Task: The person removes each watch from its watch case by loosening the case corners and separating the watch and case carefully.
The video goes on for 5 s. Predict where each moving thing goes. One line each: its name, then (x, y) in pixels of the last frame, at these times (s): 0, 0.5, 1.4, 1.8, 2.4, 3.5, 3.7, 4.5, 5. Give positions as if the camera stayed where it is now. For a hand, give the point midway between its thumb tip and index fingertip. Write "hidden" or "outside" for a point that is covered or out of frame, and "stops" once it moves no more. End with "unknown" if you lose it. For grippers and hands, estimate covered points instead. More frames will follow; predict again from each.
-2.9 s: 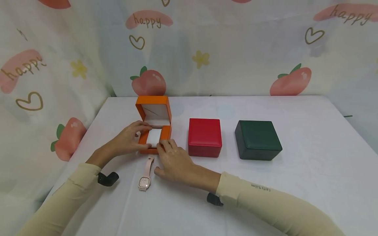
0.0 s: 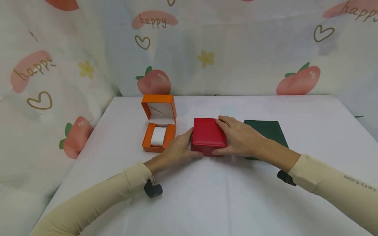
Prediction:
red watch box: (209, 136) (209, 137) (209, 136) (209, 135) (209, 133) (210, 127) (209, 126) (210, 126) (210, 123)
right hand: (222, 136) (222, 135) (222, 131) (222, 128) (221, 121) (220, 107) (220, 104) (225, 102) (219, 130)

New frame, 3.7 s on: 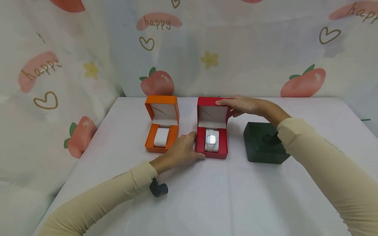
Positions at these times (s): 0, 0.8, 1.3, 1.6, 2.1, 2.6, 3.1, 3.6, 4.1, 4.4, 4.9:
left hand: (209, 144) (209, 141) (214, 138) (215, 137) (216, 138) (217, 138) (216, 138) (217, 138) (216, 135) (216, 138) (215, 146)
right hand: (223, 105) (228, 103) (222, 132) (223, 139) (221, 139) (220, 139) (221, 138) (220, 138) (220, 136) (222, 138) (220, 146)

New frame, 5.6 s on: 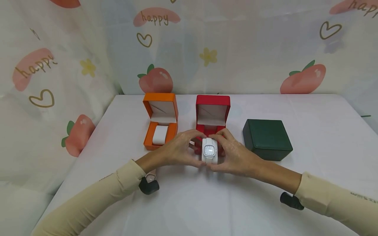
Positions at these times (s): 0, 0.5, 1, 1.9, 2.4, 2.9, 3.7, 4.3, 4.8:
white watch cushion: (210, 150) (209, 152) (208, 152) (205, 152) (204, 152) stops

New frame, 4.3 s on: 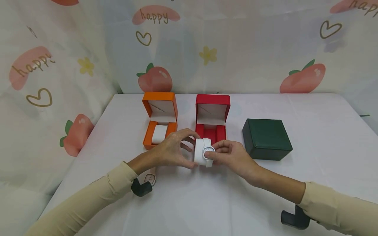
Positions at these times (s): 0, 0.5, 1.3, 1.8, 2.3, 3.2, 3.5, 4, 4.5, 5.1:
white wristwatch: (209, 153) (209, 154) (208, 156) (208, 157) (209, 158) (210, 170) (210, 173) (209, 179) stops
white watch cushion: (201, 151) (201, 152) (199, 155) (199, 155) (197, 154) (193, 135) (195, 136) (195, 133) (197, 136) (197, 137)
left hand: (206, 151) (206, 152) (205, 155) (205, 156) (203, 155) (196, 136) (198, 136) (198, 132) (199, 135) (200, 136)
right hand: (215, 151) (217, 152) (214, 156) (215, 155) (216, 156) (217, 169) (216, 172) (217, 175) (218, 181) (217, 173)

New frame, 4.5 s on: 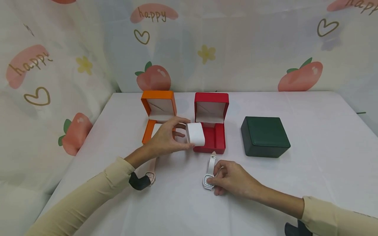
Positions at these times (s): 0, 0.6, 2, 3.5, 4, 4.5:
white watch cushion: (196, 134) (196, 135) (203, 136) (210, 134) stops
left hand: (198, 134) (199, 134) (206, 135) (213, 132) (213, 134) (212, 144)
right hand: (217, 179) (216, 171) (221, 138) (221, 135) (221, 135) (219, 144)

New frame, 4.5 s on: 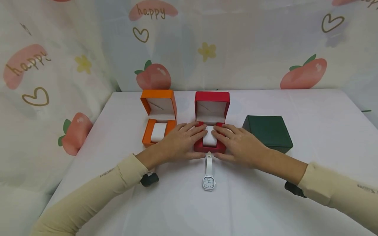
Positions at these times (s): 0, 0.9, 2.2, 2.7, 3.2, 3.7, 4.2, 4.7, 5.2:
green watch box: (269, 133) (269, 133) (268, 136) (268, 136) (268, 135) (268, 135) (268, 133) (267, 128) (266, 126)
left hand: (213, 143) (218, 140) (260, 141) (256, 139) (258, 148) stops
right hand: (220, 144) (229, 145) (280, 134) (280, 133) (279, 133) (279, 130) (279, 123) (281, 104) (289, 100)

